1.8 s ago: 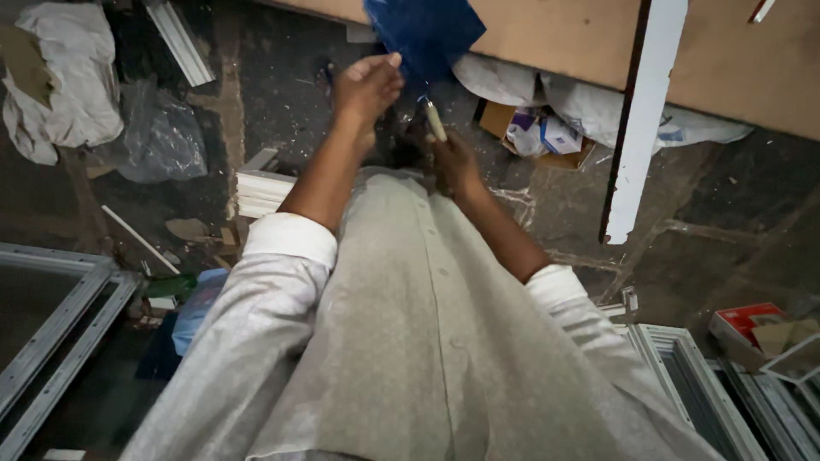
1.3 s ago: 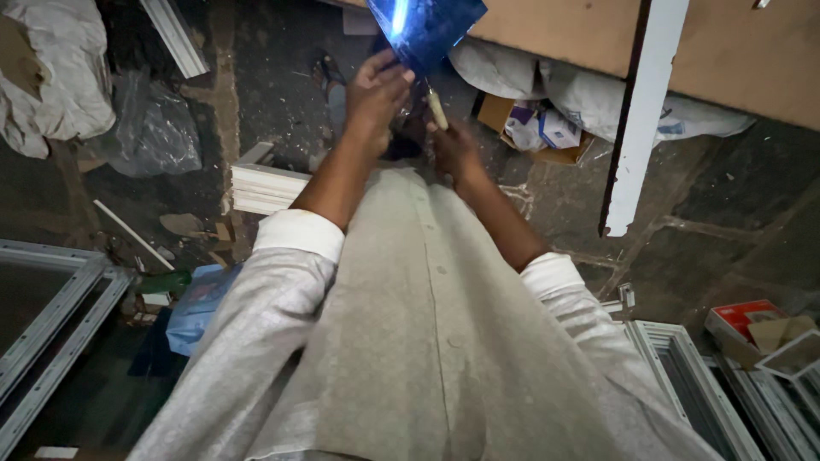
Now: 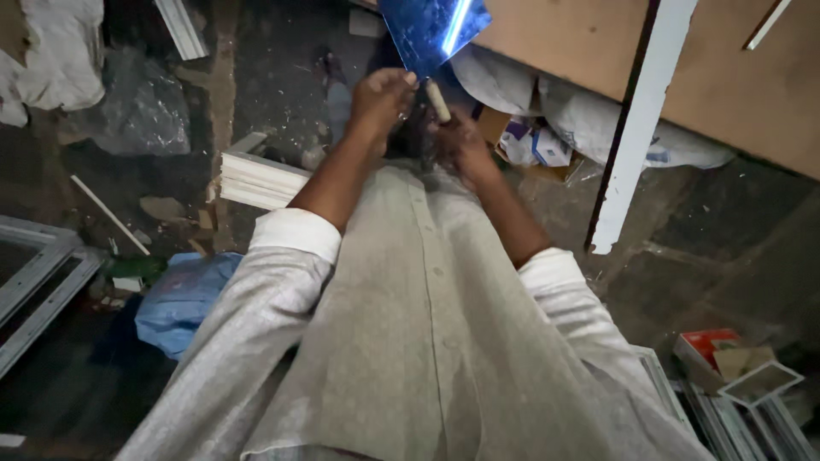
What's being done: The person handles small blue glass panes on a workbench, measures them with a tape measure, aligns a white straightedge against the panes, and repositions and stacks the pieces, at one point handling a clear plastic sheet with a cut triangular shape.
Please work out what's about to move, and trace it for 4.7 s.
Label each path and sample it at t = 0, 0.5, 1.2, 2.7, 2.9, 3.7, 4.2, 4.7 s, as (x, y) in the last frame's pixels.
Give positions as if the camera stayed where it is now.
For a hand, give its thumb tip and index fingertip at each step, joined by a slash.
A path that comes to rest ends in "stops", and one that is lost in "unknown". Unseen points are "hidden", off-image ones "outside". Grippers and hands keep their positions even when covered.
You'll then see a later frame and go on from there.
blue glass pane, trimmed: (432, 26) outside (424, 5) (420, 3) (418, 3) (414, 15) stops
glass cutter with amber handle: (438, 104) (445, 98) (431, 96) (427, 85) (425, 79) (419, 89) (415, 90) (424, 84)
left hand: (413, 72)/(415, 74) (417, 63)/(416, 71) (409, 65)/(411, 65) (402, 69)/(405, 69) (401, 70)/(404, 71) (397, 83)/(400, 84) stops
right hand: (429, 121)/(430, 109) (445, 108)/(442, 114) (421, 105)/(422, 106) (407, 105)/(409, 95) (409, 95)/(411, 90) (399, 94)/(394, 75) (394, 96)/(390, 79) (406, 96)/(403, 90)

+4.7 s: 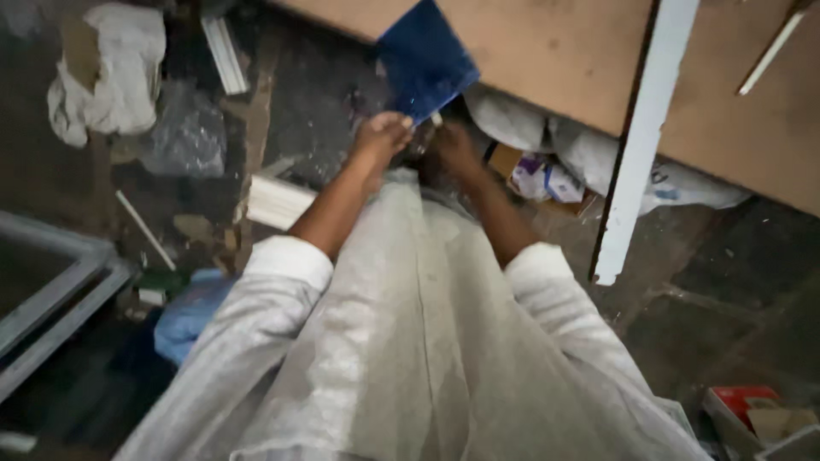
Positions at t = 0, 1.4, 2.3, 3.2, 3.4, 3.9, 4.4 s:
blue glass pane, trimmed: (427, 60) (480, 73) (513, 60) outside outside outside outside
glass cutter with amber handle: (437, 119) (597, 9) stops
triangular blue glass shard: hidden hidden (391, 82) outside outside outside outside
left hand: (412, 116)/(416, 116) (437, 122)/(433, 117) (402, 105)/(402, 93) outside outside (213, 20)/(213, 20) outside
right hand: (421, 129)/(419, 124) (500, 51)/(488, 54) (534, 43)/(521, 38) outside outside outside outside

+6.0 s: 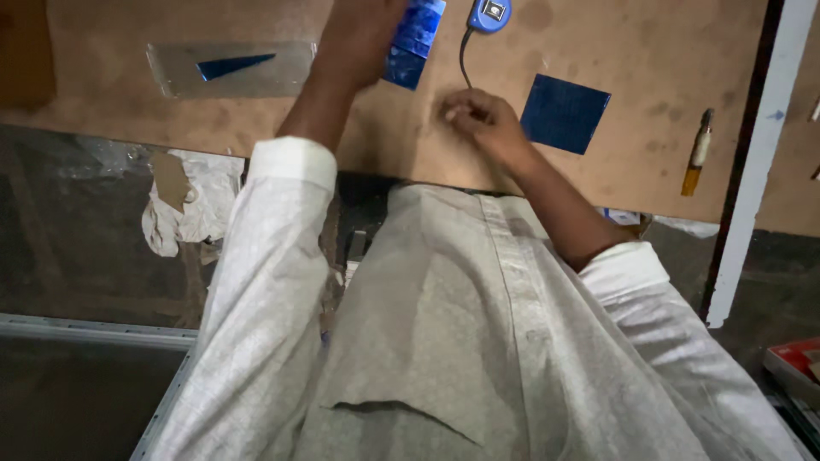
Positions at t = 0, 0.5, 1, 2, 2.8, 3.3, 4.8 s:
square blue glass pane: (400, 54) (400, 54) (400, 54) (400, 54) (400, 54) (384, 32) (645, 175)
bunch of narrow blue glass pieces: (413, 26) (407, 20) (404, 11) outside outside hidden hidden
left hand: (390, 26)/outside (383, 28)/outside (375, 36)/outside outside (385, 29)/outside (349, 62)/outside (528, 141)/(565, 73)
right hand: (452, 115)/(446, 108) (506, 164)/(503, 157) (519, 166)/(516, 158) (548, 215)/(545, 206) (550, 214)/(547, 207) (540, 195)/(536, 188) (657, 209)/(656, 200)

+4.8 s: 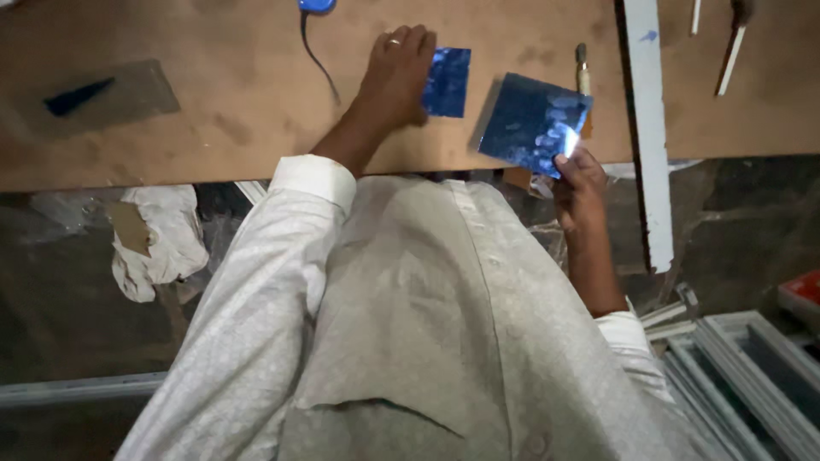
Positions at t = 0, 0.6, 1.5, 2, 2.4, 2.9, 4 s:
blue glass pane, trimmed: (432, 82) (422, 80) (306, 175) (292, 242) (292, 165) (420, 70) (432, 73)
square blue glass pane: (533, 124) (541, 126) (501, 82) (383, 174) (425, 87) (460, 93) (460, 93)
left hand: (420, 115)/(431, 38) (398, 106)/(407, 40) (332, 199)/(280, 175) (300, 243)/(282, 241) (318, 178)/(288, 159) (413, 117)/(389, 51) (422, 109)/(408, 40)
right hand: (557, 157)/(557, 149) (561, 145)/(560, 141) (524, 77)/(526, 80) (403, 162)/(401, 158) (446, 79)/(441, 75) (511, 99)/(508, 86) (539, 160)/(533, 153)

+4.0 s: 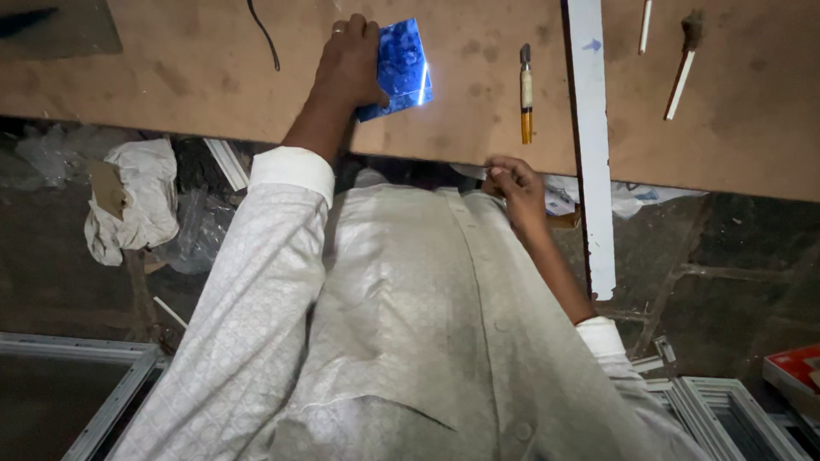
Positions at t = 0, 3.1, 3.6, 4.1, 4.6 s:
blue glass pane, trimmed: (391, 64) (402, 85) (400, 82) stops
bunch of narrow blue glass pieces: hidden outside (402, 65) stops
left hand: (383, 102)/(373, 31) (352, 45)/outside (388, 104)/(383, 48) (381, 103)/(379, 41) (388, 106)/(383, 35)
right hand: (496, 171)/(492, 163) (480, 210)/(482, 204) (528, 203)/(526, 195) (526, 212)/(524, 205) (518, 205)/(516, 198)

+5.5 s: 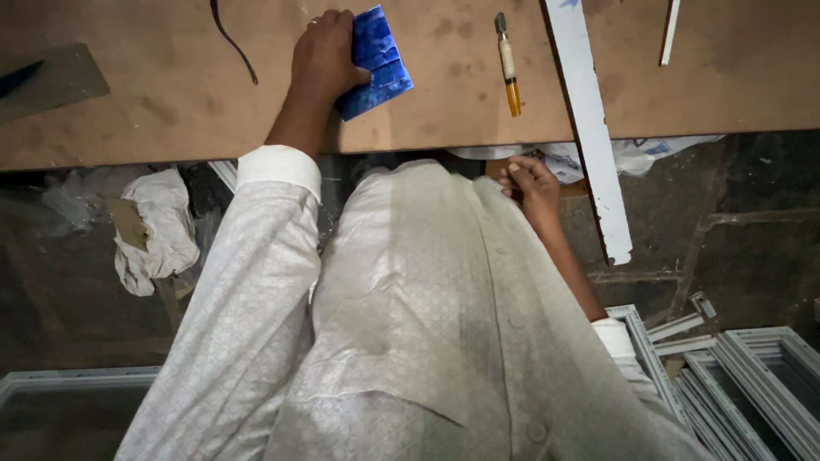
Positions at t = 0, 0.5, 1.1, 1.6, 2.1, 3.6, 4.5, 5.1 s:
blue glass pane, trimmed: (368, 60) (360, 59) (358, 72) (363, 74) (360, 79) (384, 89) stops
square blue glass pane: (370, 68) (370, 68) (357, 73) (361, 74) (356, 78) (380, 92) stops
bunch of narrow blue glass pieces: (369, 41) (354, 45) (357, 61) (360, 64) (360, 68) (386, 77) stops
left hand: (366, 79)/(349, 28) (296, 45)/(284, 30) (338, 102)/(333, 72) (344, 111)/(347, 72) (340, 109)/(350, 74) (368, 99)/(359, 51) (366, 112)/(357, 48) (372, 98)/(354, 44)
right hand: (514, 167)/(511, 161) (459, 131)/(452, 120) (358, 29)/(387, 6) (368, 41)/(395, 17) (367, 60)/(394, 36) (416, 104)/(429, 82) (426, 112)/(430, 104) (427, 112)/(429, 103)

